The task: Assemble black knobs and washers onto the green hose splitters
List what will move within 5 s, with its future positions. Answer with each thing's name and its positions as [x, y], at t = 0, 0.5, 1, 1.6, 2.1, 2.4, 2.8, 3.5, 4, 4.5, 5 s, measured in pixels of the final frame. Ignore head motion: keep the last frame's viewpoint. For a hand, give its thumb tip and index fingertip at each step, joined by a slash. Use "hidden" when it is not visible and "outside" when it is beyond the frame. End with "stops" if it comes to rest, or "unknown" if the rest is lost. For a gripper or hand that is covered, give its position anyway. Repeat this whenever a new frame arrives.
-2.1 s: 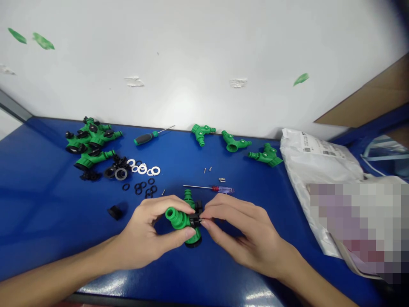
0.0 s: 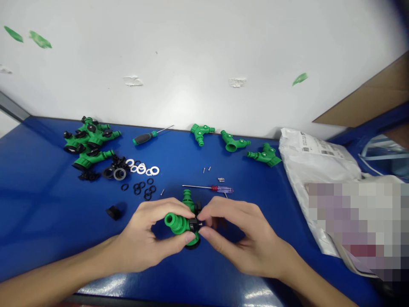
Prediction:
green hose splitter with black knobs: [185, 224] [181, 217] [174, 194] [177, 199] [177, 199] [176, 200] stops
red and purple screwdriver: [215, 188] [215, 188] [246, 169] [245, 189] [245, 189] [244, 191] [244, 194] [244, 192] [243, 193] stops
small silver screw: [201, 223] [194, 214] hidden hidden hidden hidden hidden hidden hidden hidden hidden
left hand: [192, 234]/[198, 222] [185, 223]/[190, 212] [169, 186]/[171, 181] [177, 193]/[182, 186] [177, 197]/[180, 188] [178, 198]/[181, 192] [181, 202]/[183, 196] stops
right hand: [201, 227]/[197, 226] [221, 194]/[218, 188] [250, 172]/[247, 169] [255, 191]/[255, 181] [256, 191]/[254, 184] [252, 191]/[251, 191] [245, 196]/[246, 195] [246, 192]/[246, 185] [244, 196]/[249, 187] [241, 195]/[247, 193] [241, 194]/[246, 196]

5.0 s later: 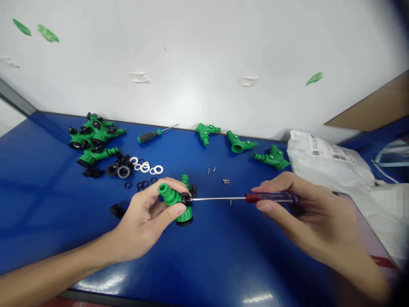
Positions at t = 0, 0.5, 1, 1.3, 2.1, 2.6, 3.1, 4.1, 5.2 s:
green hose splitter with black knobs: [180, 203] [180, 205] [179, 204] [179, 204] [181, 205] [188, 212] [196, 205] [207, 232] [201, 246]
red and purple screwdriver: [251, 198] [252, 200] [253, 205] [252, 200] [258, 197] [215, 189] [191, 182] stops
left hand: [184, 203]/[187, 196] [185, 206]/[188, 199] [184, 206]/[188, 200] [184, 207]/[187, 199] [186, 206]/[188, 198] [191, 215]/[186, 201] [184, 191]/[188, 181] [199, 246]/[203, 200] [201, 261]/[204, 211]
right hand: [250, 198]/[256, 200] [259, 194]/[263, 205] [263, 192]/[262, 213] [252, 202]/[258, 201] [256, 187]/[259, 194] [216, 194]/[210, 186] [212, 204]/[209, 191] [242, 177]/[232, 179] [179, 185]/[178, 184]

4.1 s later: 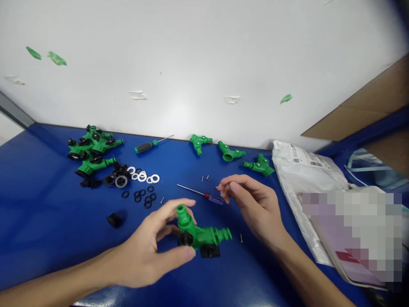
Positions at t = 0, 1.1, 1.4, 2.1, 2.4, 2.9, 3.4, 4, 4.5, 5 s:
green hose splitter with black knobs: [201, 235] [195, 251] [195, 254] [183, 253] [180, 254] [180, 260] [179, 263] [189, 251] [190, 257] [191, 267]
black rubber O-ring: hidden [175, 187] [190, 212] [195, 212] [196, 212] [201, 221] [203, 226] [191, 206] [195, 219] [198, 227]
left hand: [193, 249]/[197, 206] [195, 264]/[198, 217] [197, 258]/[194, 230] [188, 225]/[204, 222] [185, 228]/[204, 221] [185, 241]/[208, 229] [181, 240]/[210, 239] [182, 242]/[196, 211] [188, 266]/[200, 225] [192, 275]/[207, 234]
right hand: [230, 184]/[222, 186] [174, 193]/[174, 192] [193, 216]/[186, 216] [201, 218]/[189, 211] [199, 220]/[197, 218] [201, 230]/[191, 220] [206, 237]/[201, 221] [200, 215]/[193, 206] [199, 226]/[194, 217] [202, 235]/[191, 221]

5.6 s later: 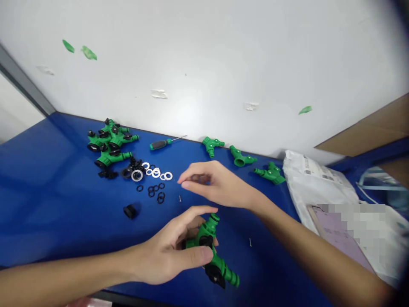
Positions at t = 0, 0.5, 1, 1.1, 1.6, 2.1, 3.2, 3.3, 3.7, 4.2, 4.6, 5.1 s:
green hose splitter with black knobs: [211, 253] [205, 251] [206, 245] [205, 239] [196, 216] [195, 224] [196, 234] [197, 236] [198, 249] [195, 240] [196, 234] [199, 217]
black rubber O-ring: [214, 218] [211, 216] [204, 209] [197, 205] [180, 189] [183, 192] [190, 200] [192, 203] [198, 209] [195, 208] [189, 200] [180, 192]
black rubber O-ring: hidden [162, 183] [194, 183] [216, 194] [220, 212] [223, 221] [228, 234] [230, 239] [231, 259] [227, 250] [226, 239] [224, 215]
left hand: [217, 256]/[219, 214] [217, 253]/[216, 214] [214, 247]/[209, 210] [209, 240]/[201, 205] [198, 206]/[184, 188] [199, 207]/[190, 191] [199, 215]/[200, 203] [200, 218]/[203, 207] [202, 228]/[209, 215] [201, 221]/[207, 211] [202, 215]/[200, 203] [202, 212]/[196, 195]
right hand: [183, 183]/[178, 185] [166, 188]/[167, 190] [192, 185]/[192, 186] [214, 194]/[213, 193] [219, 213]/[216, 207] [224, 224]/[218, 216] [229, 247]/[216, 227] [227, 257]/[217, 230] [224, 273]/[218, 244] [231, 254]/[215, 241] [227, 247]/[216, 234] [220, 222]/[217, 212]

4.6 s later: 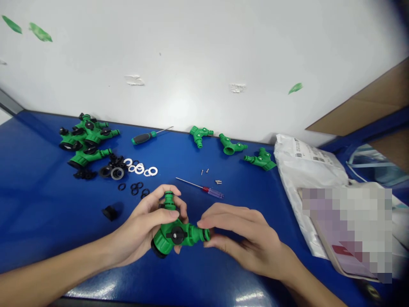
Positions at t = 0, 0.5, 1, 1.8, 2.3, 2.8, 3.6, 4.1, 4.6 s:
green hose splitter with black knobs: [175, 231] [179, 212] [185, 204] [9, 156] [57, 159] [50, 159] stops
bare green hose splitter: [231, 147] [231, 147] [231, 147] [231, 147] [231, 147] [231, 142] [182, 203] [192, 243] [191, 245]
black rubber O-ring: [169, 194] [159, 187] [162, 191] hidden hidden hidden hidden hidden hidden
black rubber O-ring: [206, 234] [206, 208] [209, 195] hidden hidden hidden hidden hidden hidden
left hand: [183, 210]/[182, 197] [182, 207]/[176, 189] [184, 215]/[180, 189] [14, 148]/outside [47, 148]/[37, 154] [161, 174]/[159, 184] [186, 204]/[175, 200] [196, 258]/[202, 208] [176, 299]/[205, 226]
right hand: [207, 243]/[195, 230] [202, 216]/[199, 204] [203, 204]/[208, 200] [217, 187]/[207, 190] [218, 183]/[209, 187] [233, 153]/[235, 142] [181, 229]/[180, 184] [188, 173]/[186, 174] [158, 174]/[152, 170]

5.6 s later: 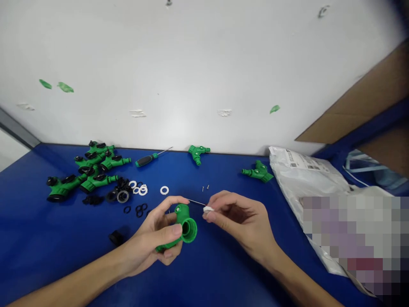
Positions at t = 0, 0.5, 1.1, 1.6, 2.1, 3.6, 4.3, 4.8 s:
bare green hose splitter: [182, 226] [184, 222] [187, 245] [179, 245] [180, 227] [180, 234] [182, 233] [163, 210]
white washer: [208, 210] [210, 213] [198, 223] [194, 222] hidden hidden hidden [199, 220]
white washer: [164, 190] [164, 190] [164, 190] [177, 193] [191, 223] [188, 239] [189, 243] [164, 207]
left hand: [184, 223]/[189, 204] [184, 219]/[187, 201] [190, 241]/[196, 218] [188, 234]/[193, 221] [185, 215]/[185, 208] [188, 224]/[187, 213] [189, 227]/[186, 216] [169, 201]/[165, 191]
right hand: [206, 216]/[212, 214] [208, 219]/[212, 221] [191, 206]/[187, 210] [176, 194]/[179, 196] [197, 230]/[194, 236] [186, 238]/[187, 229] [185, 239]/[186, 231] [199, 226]/[192, 220]

